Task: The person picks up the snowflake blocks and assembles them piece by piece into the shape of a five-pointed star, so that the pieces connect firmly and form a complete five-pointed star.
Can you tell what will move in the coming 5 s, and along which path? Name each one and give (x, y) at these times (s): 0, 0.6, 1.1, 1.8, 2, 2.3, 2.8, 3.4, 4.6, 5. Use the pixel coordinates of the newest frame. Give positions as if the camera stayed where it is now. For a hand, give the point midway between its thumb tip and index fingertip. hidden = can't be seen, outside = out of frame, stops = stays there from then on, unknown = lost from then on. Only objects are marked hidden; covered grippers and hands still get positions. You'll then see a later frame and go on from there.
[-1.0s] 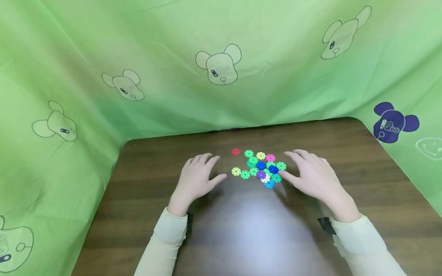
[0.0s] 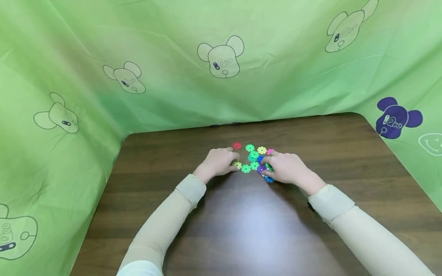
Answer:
yellow snowflake block: (238, 165) (237, 165) (238, 158) (247, 159) (247, 159) (248, 162) (247, 165) (248, 166) (244, 160) (244, 160)
purple snowflake block: (262, 170) (261, 171) (262, 161) (255, 161) (256, 160) (255, 160) (255, 163) (253, 163) (251, 158) (251, 158)
left hand: (251, 165) (250, 165) (249, 158) (257, 158) (257, 158) (258, 160) (258, 164) (258, 164) (253, 159) (253, 159)

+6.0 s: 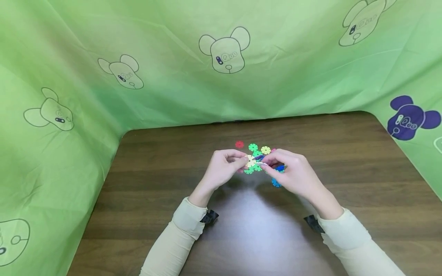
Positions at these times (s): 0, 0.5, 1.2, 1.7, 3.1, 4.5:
yellow snowflake block: (251, 161) (251, 161) (251, 162) (231, 173) (220, 185) (220, 185)
purple snowflake block: (258, 158) (259, 157) (258, 158) (239, 175) (227, 189) (227, 189)
white snowflake block: (260, 163) (259, 163) (258, 165) (237, 181) (221, 193) (221, 193)
dark blue snowflake block: (280, 168) (280, 168) (280, 168) (280, 168) (279, 166) (275, 159)
left hand: (260, 159) (261, 160) (261, 161) (241, 173) (251, 171) (265, 165)
right hand: (274, 167) (270, 167) (270, 166) (290, 157) (293, 166) (288, 160)

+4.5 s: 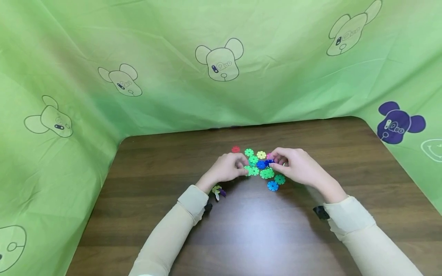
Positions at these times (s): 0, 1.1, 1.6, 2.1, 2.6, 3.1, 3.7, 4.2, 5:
light green snowflake block: (249, 170) (253, 161) (253, 163) (252, 165) (247, 163) (247, 163) (247, 161) (251, 161) (254, 163)
dark blue snowflake block: (269, 162) (261, 161) (259, 164) (256, 163) (253, 161) (253, 161) (253, 159) (258, 159) (260, 160)
dark green snowflake block: (280, 179) (280, 179) (280, 179) (280, 179) (280, 179) (278, 178) (276, 172) (265, 166) (261, 166)
left hand: (260, 169) (261, 159) (263, 161) (263, 162) (258, 159) (258, 160) (258, 159) (261, 159) (263, 160)
right hand: (282, 164) (272, 163) (272, 166) (267, 167) (281, 163) (289, 179) (289, 174) (277, 170) (272, 170)

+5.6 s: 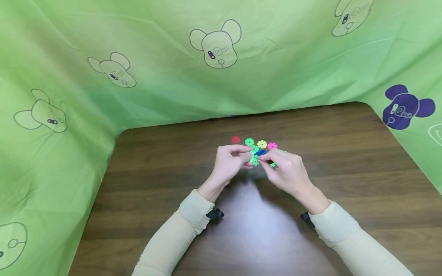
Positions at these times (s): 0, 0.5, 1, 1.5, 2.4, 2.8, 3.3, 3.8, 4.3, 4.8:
light green snowflake block: (254, 156) (244, 157) (235, 171) (231, 172) (231, 172) (231, 172) (231, 172) (231, 172) hidden hidden
dark blue snowflake block: (260, 153) (251, 156) (241, 172) stops
dark green snowflake block: (259, 158) (249, 161) (239, 177) stops
green snowflake block: (285, 155) (285, 155) (283, 154) (287, 155) (289, 148) (287, 146) (285, 147) (274, 153) (266, 159) (263, 161)
red snowflake block: (235, 140) (235, 140) (235, 140) (235, 140) (238, 138) (239, 140) (250, 146) (256, 154) (257, 159) (255, 162)
left hand: (264, 152) (255, 154) (247, 167) (243, 160) (250, 141) (251, 141) (261, 145) (268, 152) (270, 157) (269, 160)
right hand: (271, 161) (280, 153) (292, 156) (296, 156) (300, 151) (299, 149) (296, 150) (285, 156) (280, 162) (276, 164)

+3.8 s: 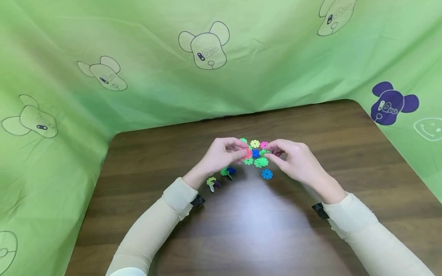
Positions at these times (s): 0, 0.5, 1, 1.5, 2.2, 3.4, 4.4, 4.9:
green snowflake block: (265, 152) (257, 158) (255, 160) (256, 160) (249, 158) (252, 157) (257, 156) (256, 151)
red snowflake block: (247, 153) (248, 158) (247, 161) (247, 161) (242, 160) (244, 160) (247, 160) (247, 156)
light blue snowflake block: (267, 174) (267, 174) (267, 174) (267, 174) (266, 174) (264, 162) (256, 160) (256, 159)
right hand: (276, 154) (271, 160) (267, 162) (265, 162) (278, 174) (276, 164) (267, 162) (266, 160)

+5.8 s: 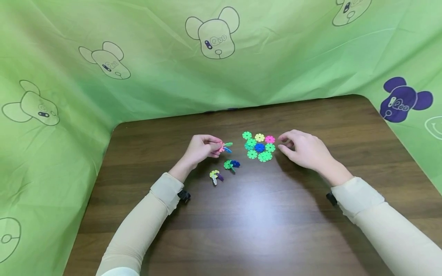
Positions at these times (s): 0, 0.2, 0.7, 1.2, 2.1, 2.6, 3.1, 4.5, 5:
red snowflake block: (221, 147) (219, 152) (219, 155) (216, 156) (217, 154) hidden hidden hidden hidden
light blue snowflake block: (227, 150) (225, 153) (225, 158) (222, 158) (222, 157) (222, 157) (222, 157) hidden hidden
light green snowflake block: (270, 148) (270, 148) (270, 148) (271, 148) (279, 141) (283, 145) (282, 145) (270, 149) (266, 151)
light green snowflake block: (247, 135) (247, 135) (247, 135) (247, 135) (247, 135) (248, 136) (247, 135) (257, 146) (257, 150)
left hand: (235, 145) (233, 147) (233, 151) (230, 148) (249, 137) (259, 134) (260, 135) (268, 144) (270, 147)
right hand: (291, 144) (287, 145) (282, 148) (284, 147) (293, 142) (296, 146) (295, 147) (282, 152) (279, 153)

